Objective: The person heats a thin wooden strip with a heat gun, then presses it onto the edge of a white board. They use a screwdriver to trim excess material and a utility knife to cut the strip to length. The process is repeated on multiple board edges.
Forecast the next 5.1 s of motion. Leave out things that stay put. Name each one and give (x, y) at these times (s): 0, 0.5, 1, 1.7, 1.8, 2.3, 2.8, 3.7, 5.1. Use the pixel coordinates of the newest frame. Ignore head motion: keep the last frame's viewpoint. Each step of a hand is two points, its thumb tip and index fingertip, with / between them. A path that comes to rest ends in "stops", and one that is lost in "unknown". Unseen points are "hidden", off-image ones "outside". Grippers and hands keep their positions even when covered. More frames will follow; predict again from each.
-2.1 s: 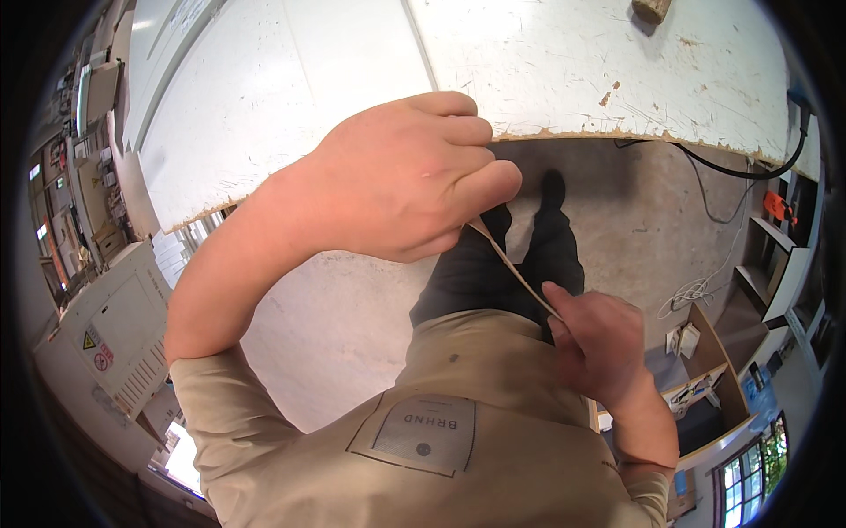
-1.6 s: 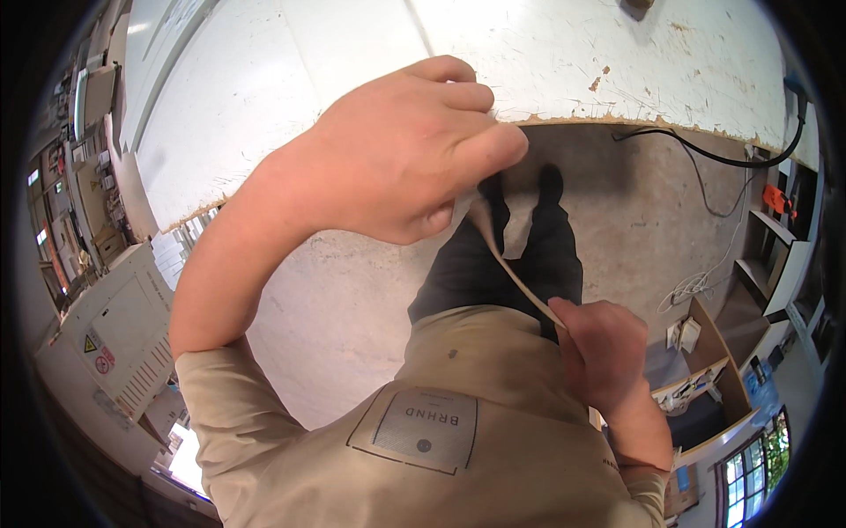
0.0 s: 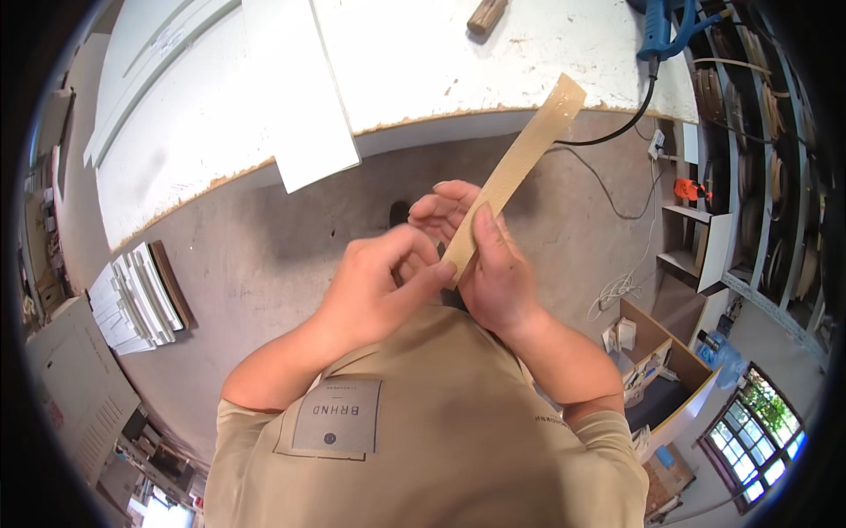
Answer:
short tan edge-banding strip: (509, 174) (535, 205) (504, 179) (473, 169) (473, 166) (440, 150) (444, 142) (420, 160) (418, 168)
left hand: (446, 268)/(430, 273) (474, 291)/(464, 305) (354, 163)/(368, 176) (368, 157)/(378, 171) (371, 156)/(381, 169) (376, 157)/(388, 171) (373, 150)/(383, 171) (364, 163)/(376, 174) (360, 168)/(375, 182)
right hand: (487, 198)/(431, 186) (558, 207)/(488, 183) (484, 202)/(468, 197) (491, 168)/(441, 196) (491, 162)/(444, 191) (447, 182)/(447, 184) (445, 175)/(452, 174) (436, 181)/(443, 172) (467, 170)/(462, 168)

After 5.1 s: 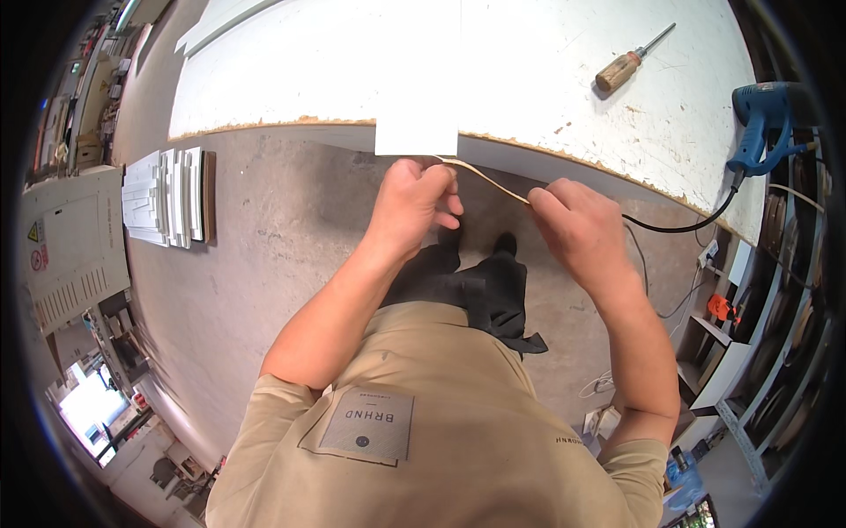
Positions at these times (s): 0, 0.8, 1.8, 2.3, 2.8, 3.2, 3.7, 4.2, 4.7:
short tan edge-banding strip: (502, 189) (494, 190) (492, 187) (490, 200) (477, 218) (474, 222) (474, 227) (480, 226) (558, 220)
left hand: (449, 167)/(457, 185) (447, 166)/(456, 183) (422, 209)/(407, 181) (439, 161)/(457, 138) (436, 163)/(449, 150) (437, 159)/(464, 149) (437, 159)/(463, 146) (442, 162)/(478, 142) (451, 136)/(484, 125)
right hand: (545, 210)/(543, 205) (541, 209)/(539, 207) (543, 203)/(541, 202) (536, 228)/(534, 216) (521, 261)/(512, 235) (514, 266)/(507, 238) (505, 278)/(500, 246) (503, 283)/(501, 254) (560, 275)/(571, 247)

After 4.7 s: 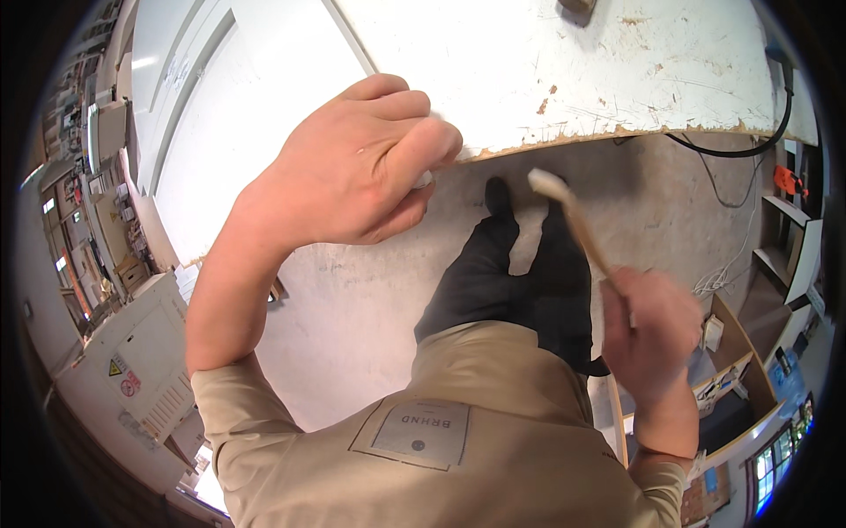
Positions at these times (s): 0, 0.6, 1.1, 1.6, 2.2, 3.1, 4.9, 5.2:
short tan edge-banding strip: (584, 238) outside hidden hidden hidden hidden hidden hidden
wooden-handled screwdriver: outside outside outside outside (606, 80) (373, 210) (332, 216) (331, 204)
left hand: (408, 177)/(436, 151) (421, 167)/(439, 151) (438, 175)/(427, 158) (449, 179)/(436, 157) (465, 179)/(461, 136) (325, 231)/(364, 159) (356, 245)/(340, 189) (340, 270)/(328, 205)
right hand: (607, 294)/(610, 267) outside unknown

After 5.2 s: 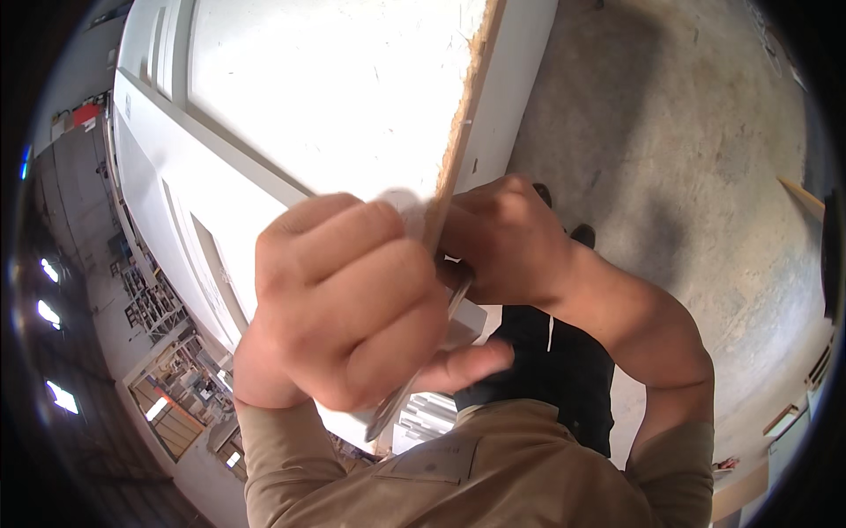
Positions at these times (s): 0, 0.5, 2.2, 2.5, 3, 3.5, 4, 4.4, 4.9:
wooden-handled screwdriver: (456, 293) (466, 365) (427, 462) (446, 417) (468, 361) (519, 300) (423, 315) (412, 407) (452, 302)
left hand: (510, 357)/(416, 289) (485, 387)/(422, 282) (489, 305)/(410, 314) (357, 429)/(340, 282) (403, 226)/(348, 255) (306, 173)/(322, 244) (469, 432)/(427, 285) (487, 358)/(398, 312) (445, 326)/(404, 327)
right hand: (431, 250)/(446, 242) (444, 291)/(457, 277) (454, 308)/(465, 296) (483, 274)/(500, 283) (422, 275)/(430, 265) (448, 335)/(430, 306) (424, 280)/(442, 270) (415, 300)/(425, 291) (419, 290)/(432, 278)

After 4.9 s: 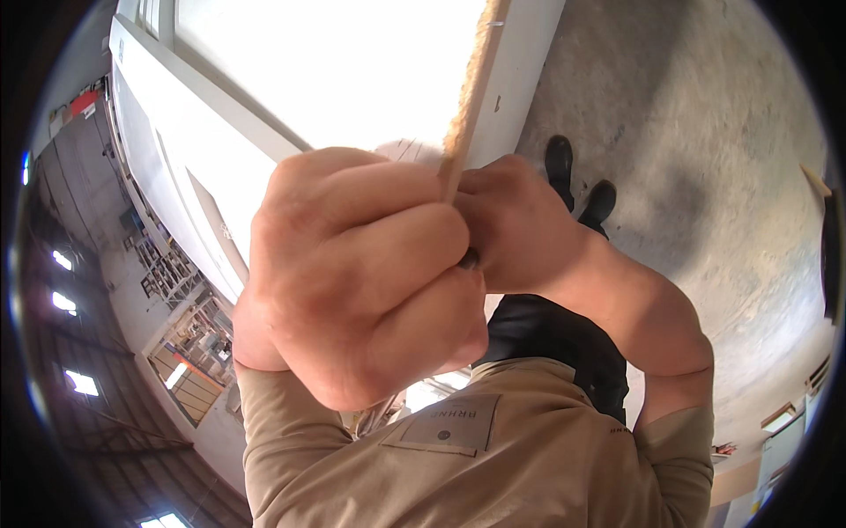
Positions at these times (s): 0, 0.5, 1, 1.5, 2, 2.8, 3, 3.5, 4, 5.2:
wooden-handled screwdriver: (469, 259) (570, 308) (590, 277) (580, 268) (581, 264) (722, 274) (760, 244) hidden hidden hidden
left hand: (462, 290)/(414, 291) (306, 518)/(336, 244) (289, 397)/(328, 219) (324, 314)/(358, 205) (370, 312)/(356, 222) outside unknown
right hand: (433, 245)/(448, 232) (463, 342)/(449, 298) (481, 303)/(468, 298) (494, 290)/(470, 315) (507, 295)/(478, 307) (697, 268)/(685, 224) (739, 243)/(738, 234) unknown

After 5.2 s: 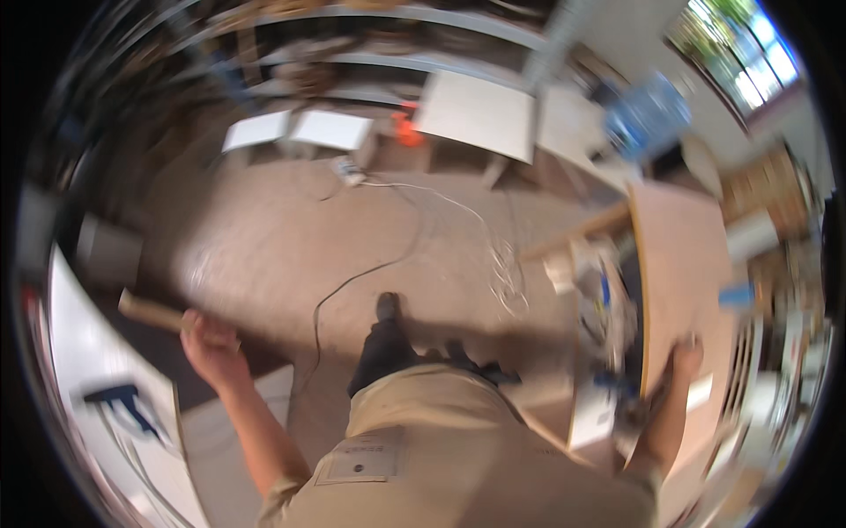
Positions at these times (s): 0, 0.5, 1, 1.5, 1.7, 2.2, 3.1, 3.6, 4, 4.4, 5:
short tan edge-banding strip: (165, 317) (278, 132) (300, 119) (287, 36) (311, 10) outside (303, 3) outside outside outside outside
left hand: (193, 318)/(197, 314) (284, 156)/(284, 160) (306, 146)/(308, 144) (311, 49)/(308, 55) (332, 21)/(327, 28) (352, 11)/(351, 16) (317, 18)/(319, 20) (301, 3)/(304, 5) (299, 8)/(300, 13) (305, 2)/(306, 8) outside
right hand: (682, 339)/(696, 331) (686, 396)/(709, 395) (625, 276)/(641, 262) (489, 206)/(487, 198) (508, 177)/(507, 172) (431, 168)/(435, 167) (416, 67)/(444, 67) (409, 29)/(409, 30) (407, 17)/(407, 19) (412, 13)/(403, 18) (424, 17)/(411, 19)

